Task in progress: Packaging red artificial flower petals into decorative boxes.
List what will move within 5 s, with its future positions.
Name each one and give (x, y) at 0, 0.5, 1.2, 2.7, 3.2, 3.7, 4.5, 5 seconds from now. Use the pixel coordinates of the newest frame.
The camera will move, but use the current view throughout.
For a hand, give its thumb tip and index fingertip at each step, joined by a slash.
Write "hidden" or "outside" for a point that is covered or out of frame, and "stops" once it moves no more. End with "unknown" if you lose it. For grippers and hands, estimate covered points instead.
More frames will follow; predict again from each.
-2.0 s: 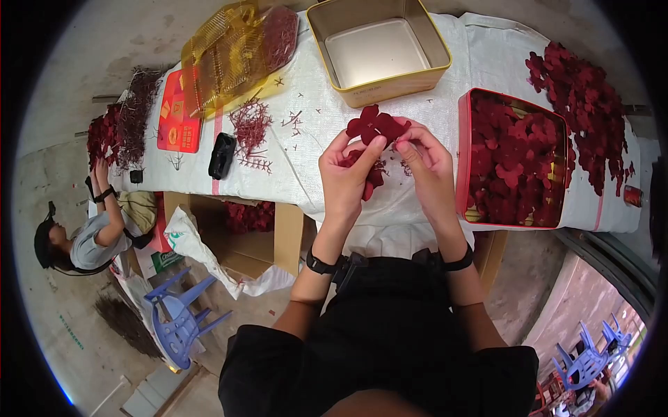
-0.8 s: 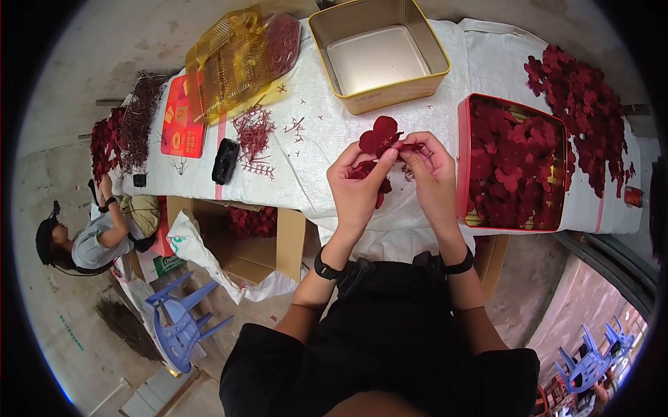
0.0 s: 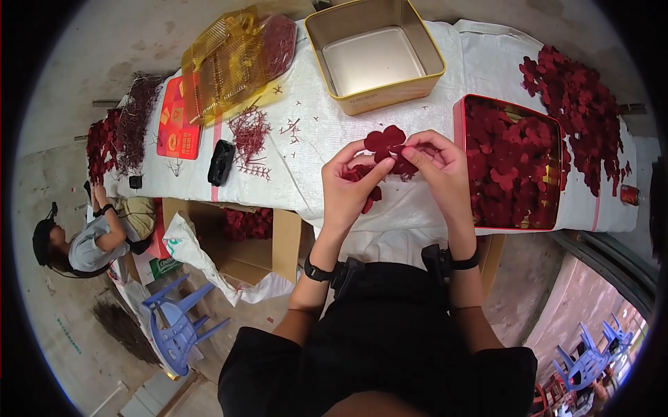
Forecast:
bunch of red fabric petals: (363, 182) (378, 182) (381, 174) (364, 169) (368, 167) (366, 171) (366, 171) (334, 167)
red fabric flower: (388, 145) (528, 140) hidden hidden hidden hidden hidden hidden
red fabric flower: hidden hidden hidden (423, 157) (413, 148) (409, 150) (398, 160) (358, 146)
left hand: (388, 160)/(382, 143) (372, 140)/(395, 148) (385, 147)/(390, 143) (390, 153)/(391, 150) (391, 153)/(394, 152) (392, 153)/(392, 149) (390, 161)/(391, 163) (357, 152)/(351, 148)
right hand: (409, 152)/(406, 141) (522, 161)/(534, 155) (406, 173)/(404, 160) (426, 160)/(432, 143) (430, 148)/(428, 138) (427, 144)/(423, 137) (419, 161)/(417, 155) (421, 180)/(424, 171)

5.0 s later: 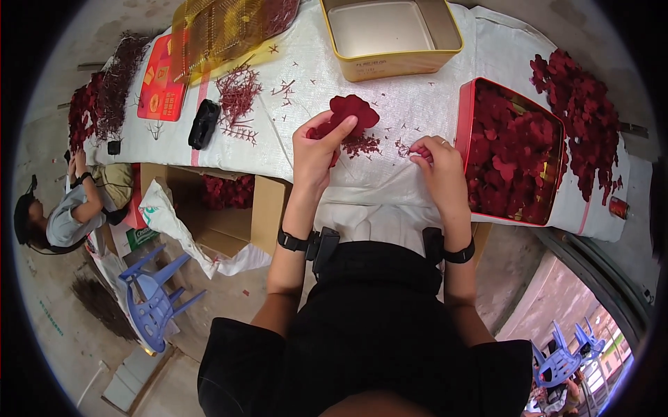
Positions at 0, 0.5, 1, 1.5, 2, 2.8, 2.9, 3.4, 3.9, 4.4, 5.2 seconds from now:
bunch of red fabric petals: (327, 133) (338, 136) (346, 140) (353, 146) (360, 146) (367, 154) (367, 153) (371, 155) (366, 165) (349, 137) (338, 145)
red fabric flower: (355, 114) (366, 120) (380, 130) (395, 133) (404, 133) (400, 145) (408, 143) (416, 147) (429, 156) (450, 127) (419, 141)
left hand: (353, 120)/(347, 116) (369, 128)/(363, 119) (383, 134)/(378, 128) (391, 140)/(388, 138) (398, 137)/(396, 132) (400, 150)/(403, 141) (401, 149)/(405, 139) (399, 151)/(404, 140) (402, 157)/(409, 146) (366, 127)/(376, 124) (371, 133)/(368, 130)
right hand: (415, 157)/(419, 147) (413, 150)/(419, 146) (424, 143)/(432, 134) (416, 141)/(422, 132) (418, 150)/(424, 145) (414, 152)/(419, 142) (413, 150)/(420, 139) (418, 145)/(422, 138) (423, 145)/(429, 144) (437, 127)/(443, 120) (404, 142)/(404, 136)

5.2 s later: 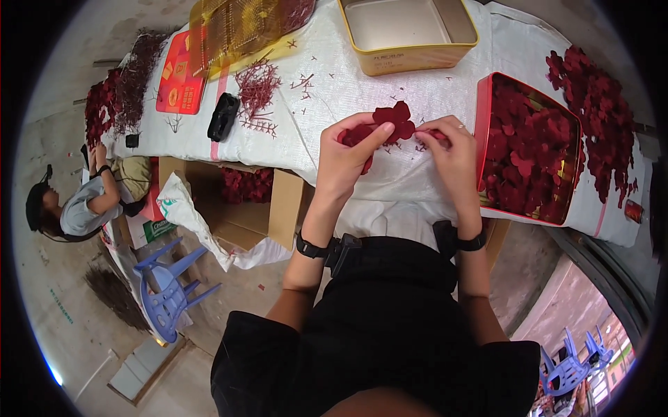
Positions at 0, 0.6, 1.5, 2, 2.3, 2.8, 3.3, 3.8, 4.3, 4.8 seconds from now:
bunch of red fabric petals: (357, 138) (374, 142) (387, 129) (389, 136) (390, 148) (379, 175) (334, 130) (359, 130) (367, 157) (354, 137)
red fabric flower: (437, 136) (459, 144) (463, 127) (480, 138) (483, 158) hidden hidden hidden hidden hidden
red fabric flower: (395, 121) (417, 129) (429, 116) (437, 130) (439, 140) (452, 173) hidden hidden hidden hidden
red fabric flower: hidden hidden hidden hidden hidden hidden hidden hidden (409, 134) (392, 127)
left hand: (389, 126)/(386, 123) (410, 134)/(406, 126) (422, 124)/(419, 118) (425, 132)/(426, 123) (424, 137)/(435, 128) (424, 158)/(437, 151) (353, 103)/(359, 102) (338, 98)/(373, 102) (375, 121)/(393, 124) (388, 130)/(387, 127)
right hand: (423, 136)/(423, 130) (432, 141)/(432, 136) (434, 126)/(441, 119) (438, 128)/(468, 137) (453, 135)/(481, 161) (471, 158)/(493, 192) (572, 156)/(585, 156) (421, 154)/(422, 127) (421, 126)/(421, 118) (424, 129)/(426, 121)

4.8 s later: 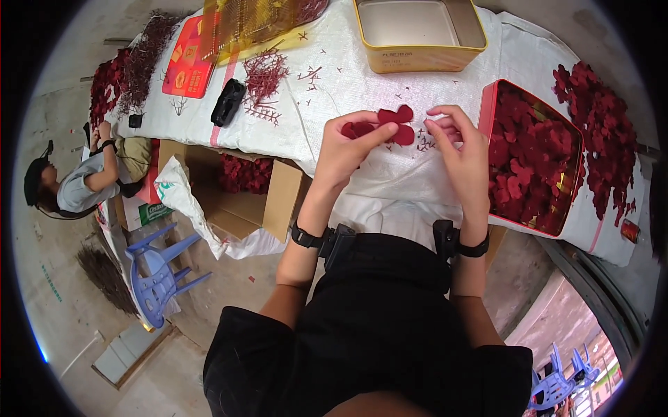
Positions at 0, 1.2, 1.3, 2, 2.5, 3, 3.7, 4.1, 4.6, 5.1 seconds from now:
bunch of red fabric petals: (358, 130) (380, 141) (383, 140) (396, 144) (391, 147) (380, 145) (356, 124) (356, 124) (365, 124) (395, 126)
red fabric flower: (397, 124) (426, 132) (430, 132) (449, 140) (435, 155) (425, 144) (446, 127) (427, 143) (440, 140) (432, 155)
left hand: (393, 126)/(391, 124) (417, 139)/(416, 126) (419, 140)/(419, 128) (429, 146)/(435, 137) (418, 151)/(426, 147) (409, 145)/(415, 140) (370, 124)/(369, 114) (379, 122)/(381, 114) (391, 118)/(402, 111) (372, 103)/(409, 106)
right hand: (429, 128)/(431, 121) (432, 143)/(433, 132) (434, 141)/(435, 131) (444, 140)/(479, 144) (434, 151)/(466, 157) (422, 145)/(450, 135) (437, 132)/(445, 117) (408, 140)/(408, 128) (414, 138)/(417, 129) (399, 157)/(401, 143)

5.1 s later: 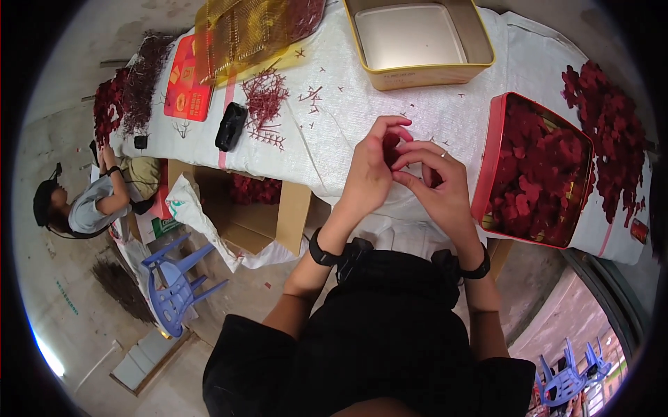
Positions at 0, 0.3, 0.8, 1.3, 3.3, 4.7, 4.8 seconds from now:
bunch of red fabric petals: (391, 149) (413, 165) (390, 154) (391, 165) (382, 187) (388, 158) (398, 151)
red fabric flower: (431, 175) (456, 183) (475, 173) (476, 179) hidden hidden hidden
red fabric flower: hidden hidden (426, 151) (433, 156) (443, 186) (459, 143) (489, 129)
left hand: (365, 130)/(407, 124) (405, 140)/(425, 144) (420, 154)/(422, 150) (426, 161)/(428, 151) (422, 169)/(433, 162) (387, 124)/(413, 133) (372, 106)/(414, 121)
right hand: (398, 178)/(399, 164) (421, 184)/(425, 175) (447, 165)/(452, 159) (439, 169)/(450, 165) (460, 173)/(454, 171) (468, 152)/(474, 149) (486, 141)/(494, 140)

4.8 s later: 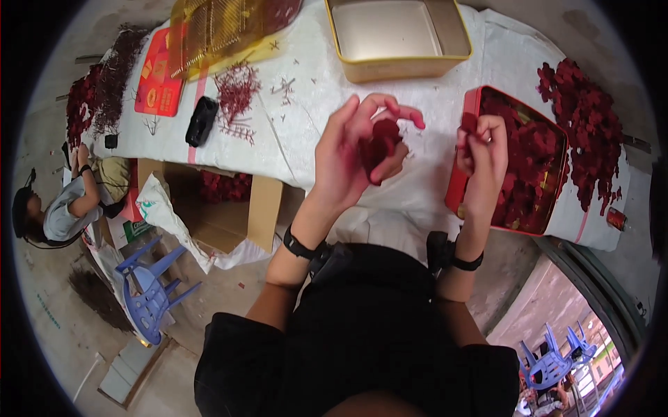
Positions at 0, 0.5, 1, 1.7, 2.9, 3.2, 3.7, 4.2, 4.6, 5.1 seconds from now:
bunch of red fabric petals: (380, 145) (386, 141) (369, 139) (334, 122) (330, 118) (328, 124) (317, 121) stops
red fabric flower: (470, 125) (434, 167) (444, 155) hidden (460, 145) (435, 151) (384, 153) (374, 152) (377, 150) (387, 147)
red fabric flower: hidden hidden (400, 139) (364, 114) (368, 105) (365, 110) (354, 106) stops
left hand: (355, 99)/(397, 115) (357, 100)/(397, 109) (395, 137)/(397, 138) (354, 111)/(359, 109) (362, 113)/(359, 107) (359, 111)/(356, 106) (349, 107)/(346, 102) (345, 108)/(345, 104) stops
right hand: (467, 137)/(475, 137) (404, 157)/(411, 145) (419, 142)/(418, 138) (374, 159)/(371, 150) (430, 134)/(432, 124) (414, 138)/(418, 126) (373, 148)/(376, 141) (369, 150)/(371, 142) (371, 149)/(371, 141) (374, 147)/(377, 140)

